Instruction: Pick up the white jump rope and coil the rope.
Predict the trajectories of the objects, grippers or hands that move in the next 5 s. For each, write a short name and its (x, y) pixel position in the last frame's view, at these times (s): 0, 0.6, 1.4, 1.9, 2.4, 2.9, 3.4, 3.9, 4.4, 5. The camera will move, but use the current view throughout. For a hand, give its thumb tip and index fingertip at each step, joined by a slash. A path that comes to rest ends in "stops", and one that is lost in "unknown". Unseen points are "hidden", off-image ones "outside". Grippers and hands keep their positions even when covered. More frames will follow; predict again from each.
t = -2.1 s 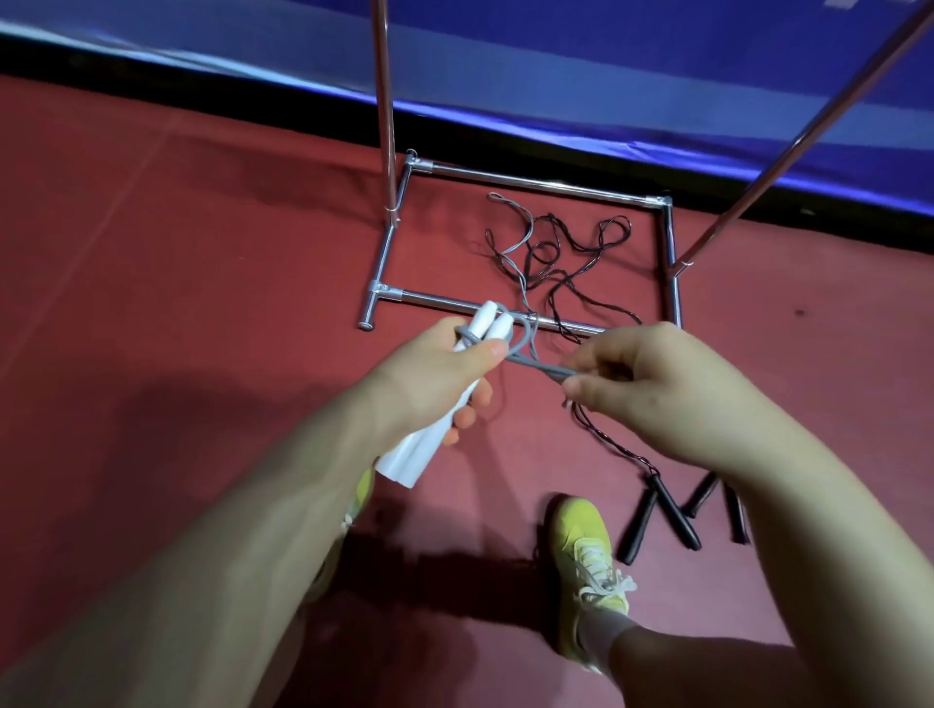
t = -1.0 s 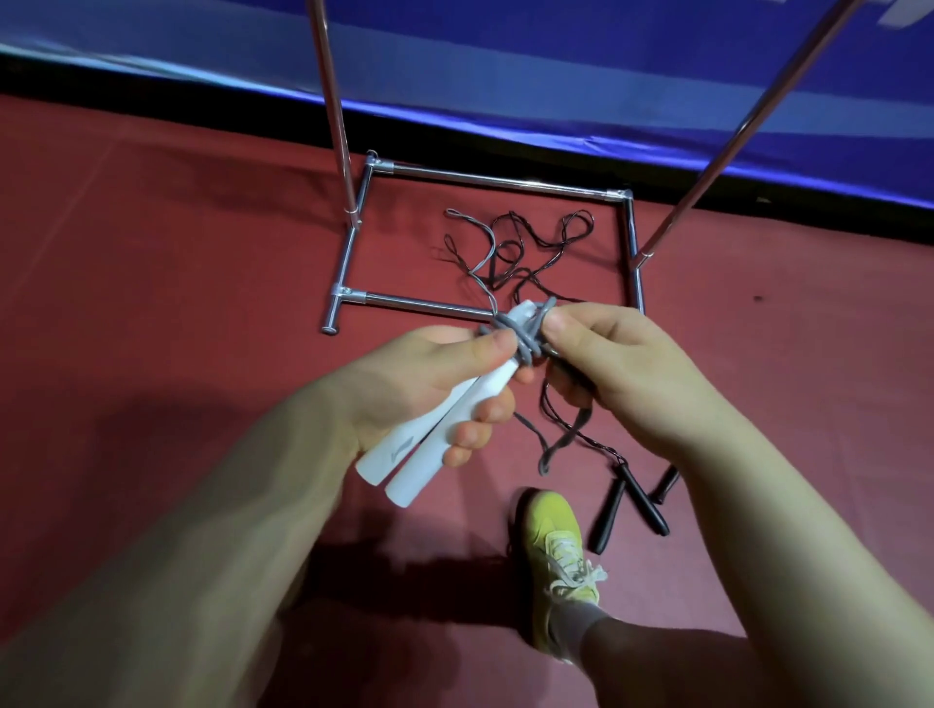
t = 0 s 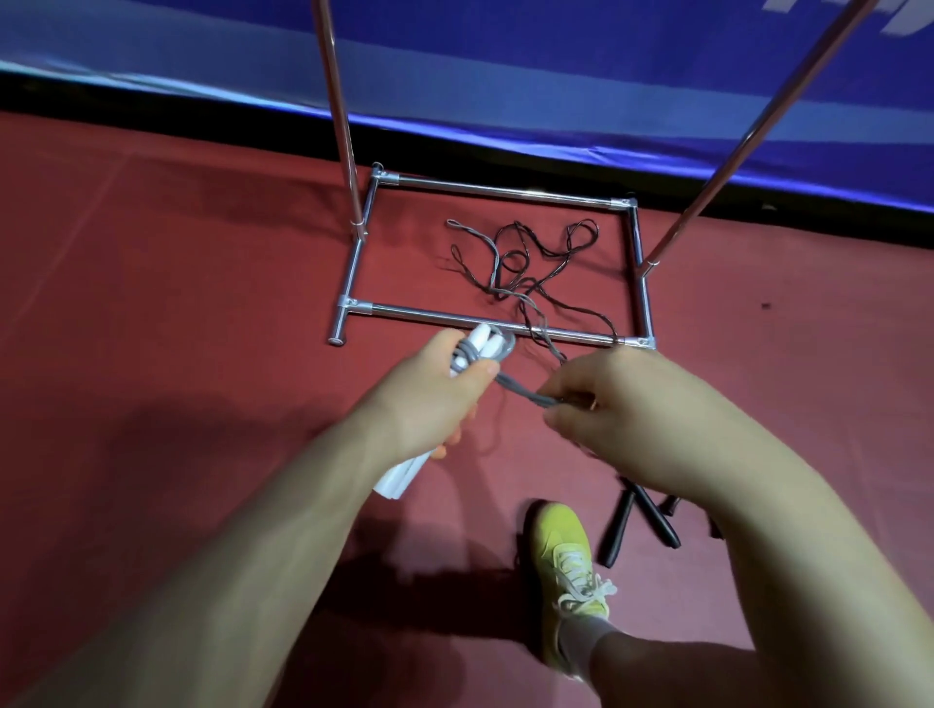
white-handled gray jump rope: (461, 377) (529, 445) (468, 376) (502, 383) (517, 367) (528, 364) (514, 366) (511, 387) (545, 347) (489, 362)
left hand: (493, 358)/(486, 366) (574, 468)/(569, 459) (517, 376)/(514, 342) (555, 418)/(491, 279) (524, 375)/(527, 406) (561, 404)/(528, 418) (535, 386)/(536, 417) (518, 393)/(484, 414) (508, 346)/(576, 420) (483, 372)/(473, 414)
right hand: (542, 402)/(547, 409) (532, 398)/(551, 399) (516, 318)/(533, 401) (536, 314)/(547, 379) (559, 295)/(531, 376) (532, 300)/(548, 346) (535, 290)/(518, 397) (512, 325)/(522, 401) (583, 293)/(556, 336) (529, 326)/(515, 410)

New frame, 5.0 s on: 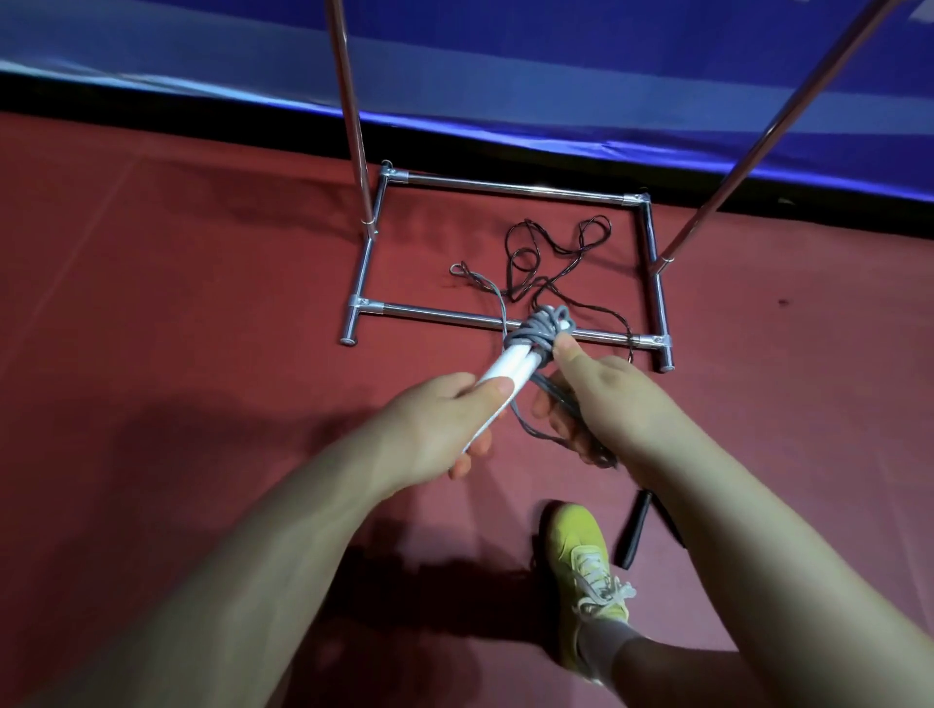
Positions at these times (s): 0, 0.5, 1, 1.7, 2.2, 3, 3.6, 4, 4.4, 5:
white-handled gray jump rope: (514, 366) (541, 384) (519, 391) (510, 383) (536, 374) (502, 374) (499, 372) (533, 394) (535, 404) (507, 366)
left hand: (509, 377)/(498, 420) (544, 425)/(545, 451) (513, 367)/(523, 455) (516, 405)/(460, 418) (495, 344)/(563, 452) (482, 355)/(494, 434) (501, 399)/(482, 389) (517, 384)/(539, 438) unknown
right hand: (555, 330)/(540, 415) (563, 321)/(580, 379) (541, 334)/(552, 411) (509, 333)/(526, 408) (547, 308)/(537, 372) (520, 336)/(547, 411) (519, 316)/(498, 367) (547, 340)/(575, 374) (553, 359)/(550, 408) (526, 313)/(546, 402)

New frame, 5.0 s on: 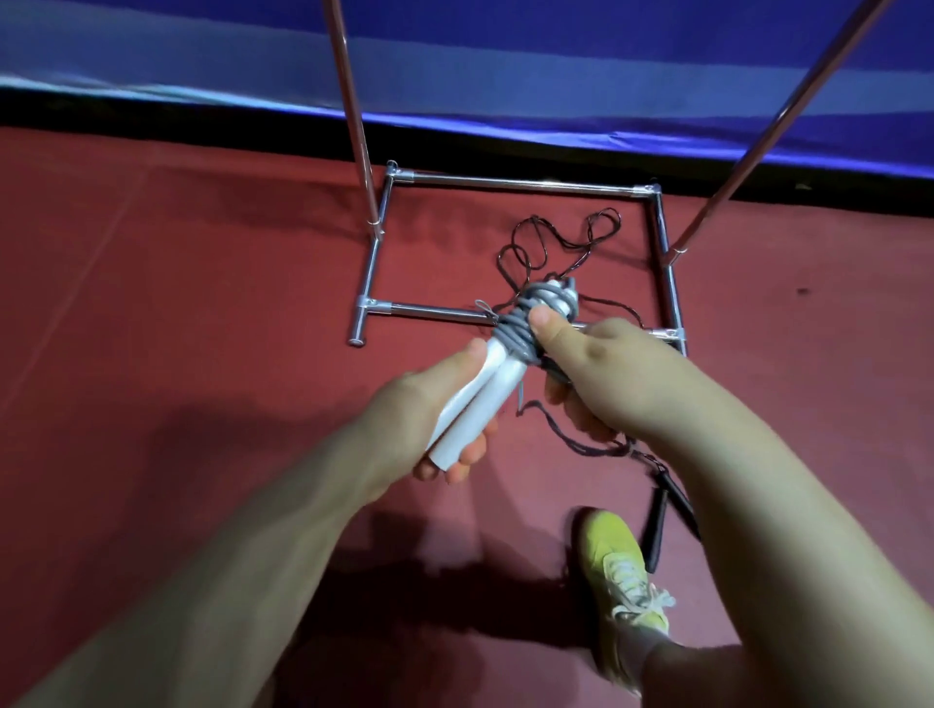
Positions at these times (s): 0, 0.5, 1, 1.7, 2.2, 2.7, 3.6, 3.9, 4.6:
white-handled gray jump rope: (508, 361) (495, 339) (506, 349) (497, 355) (496, 375) (502, 359) (495, 343) (489, 341) (503, 327)
left hand: (499, 347)/(496, 426) (508, 374)/(500, 395) (498, 333)/(591, 424) (468, 322)/(502, 417) (486, 353)/(500, 433) (477, 356)/(496, 395) (502, 374)/(480, 362) (493, 378)/(468, 362) (476, 323)/(522, 395)
right hand: (526, 305)/(549, 397) (480, 283)/(516, 342) (497, 298)/(499, 361) (512, 308)/(521, 395) (497, 332)/(509, 403) (509, 306)/(531, 399) (501, 303)/(501, 381) (499, 306)/(528, 377) (520, 294)/(529, 364)

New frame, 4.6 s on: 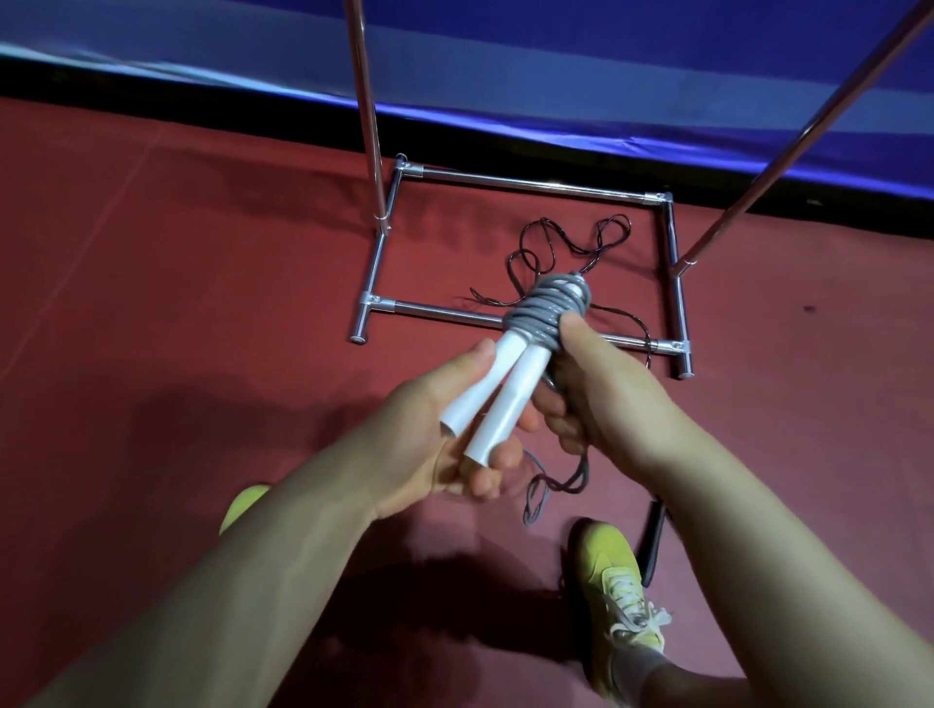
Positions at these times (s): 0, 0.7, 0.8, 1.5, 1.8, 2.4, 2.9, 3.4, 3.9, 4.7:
white-handled gray jump rope: (525, 347) (523, 327) (530, 334) (560, 358) (555, 349) (524, 355) (517, 349) (536, 367) (569, 365) (530, 368)
left hand: (501, 346)/(544, 421) (532, 378)/(504, 395) (514, 382)/(499, 394) (496, 339)/(574, 427) (491, 338)/(588, 437) (481, 349)/(521, 436) (485, 347)/(502, 413) (535, 428)/(512, 403) (510, 351)/(604, 438) (495, 362)/(544, 443)
right hand: (544, 312)/(550, 386) (556, 307)/(520, 383) (561, 293)/(520, 388) (573, 321)/(546, 365) (577, 304)/(539, 350) (547, 322)/(552, 417) (541, 322)/(522, 401) (529, 324)/(550, 386) (600, 347)/(551, 354) (556, 334)/(513, 408)

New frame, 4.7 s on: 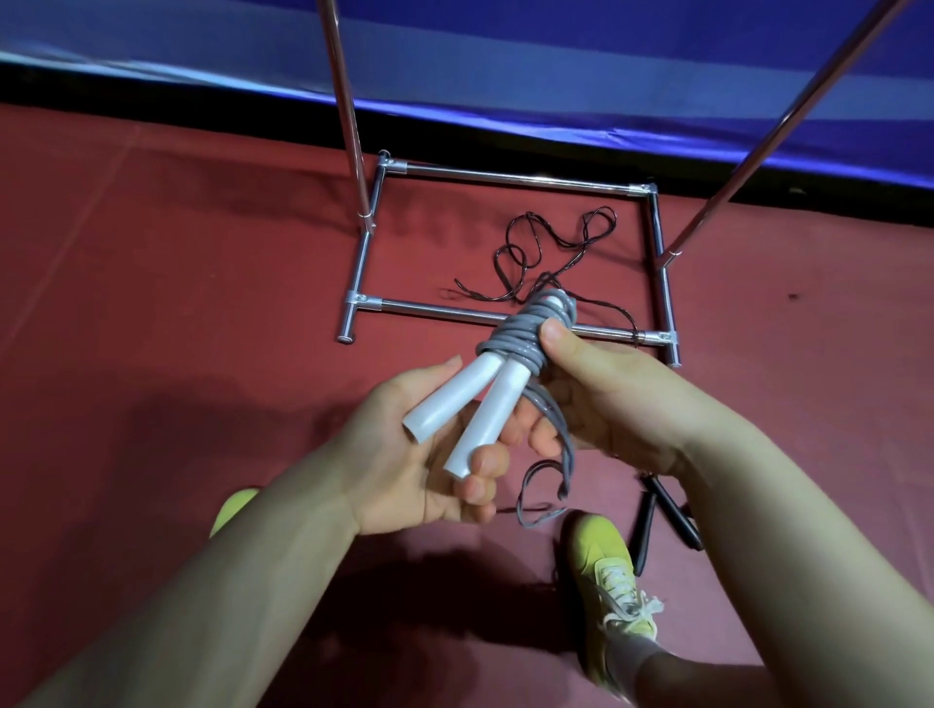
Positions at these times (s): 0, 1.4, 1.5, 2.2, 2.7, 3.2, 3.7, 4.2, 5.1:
white-handled gray jump rope: (508, 363) (508, 365) (511, 369) (507, 345) (492, 363) (497, 358) (505, 371) (528, 357) (498, 376)
left hand: (473, 359)/(521, 439) (497, 394)/(464, 401) (501, 407)/(459, 395) (475, 345)/(528, 421) (467, 353)/(494, 441) (491, 361)/(479, 421) (505, 419)/(466, 397) (465, 333)/(556, 439) (485, 360)/(481, 440)
right hand: (533, 328)/(495, 404) (513, 341)/(500, 361) (508, 343)/(494, 359) (511, 316)/(490, 331) (514, 345)/(506, 381) (523, 322)/(512, 359) (510, 332)/(512, 360) (550, 315)/(546, 329) (526, 347)/(510, 382)

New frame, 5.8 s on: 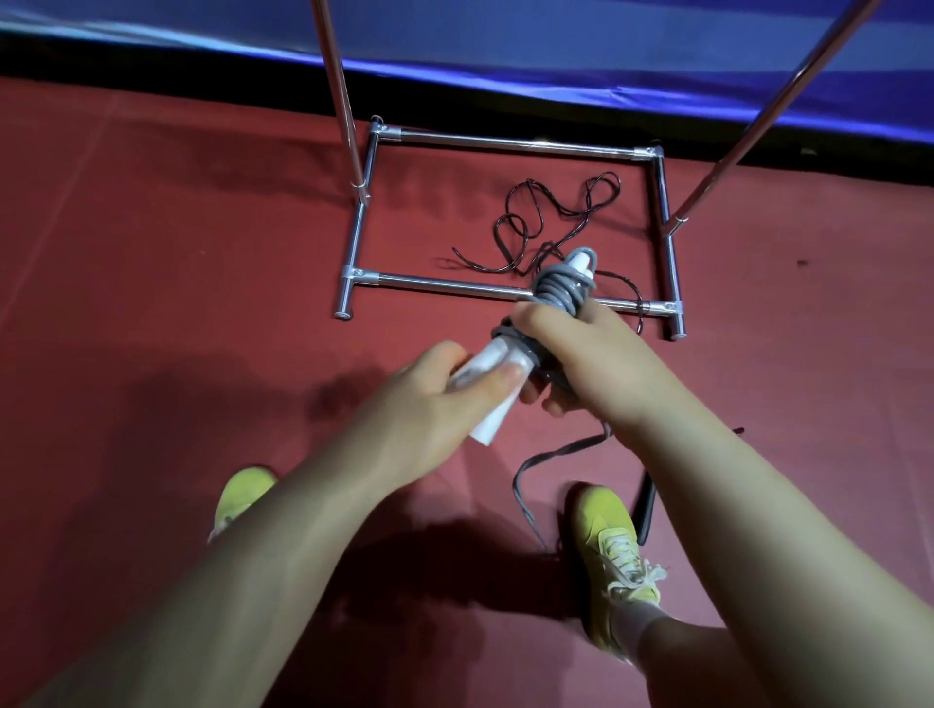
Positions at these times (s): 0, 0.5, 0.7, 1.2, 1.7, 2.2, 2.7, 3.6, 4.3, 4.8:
white-handled gray jump rope: (522, 343) (525, 320) (510, 325) (503, 345) (502, 336) (536, 314) (511, 308) hidden hidden hidden
left hand: (527, 364)/(479, 393) (481, 311)/(550, 437) (470, 315)/(511, 423) (493, 344)/(476, 437) (485, 352)/(458, 370) (471, 332)/(521, 367) (468, 305)/(518, 380) unknown
right hand: (505, 312)/(504, 347) (529, 296)/(526, 313) (504, 300)/(508, 336) (506, 302)/(506, 361) (498, 304)/(501, 382) (537, 278)/(574, 345) (524, 266)/(547, 370) unknown

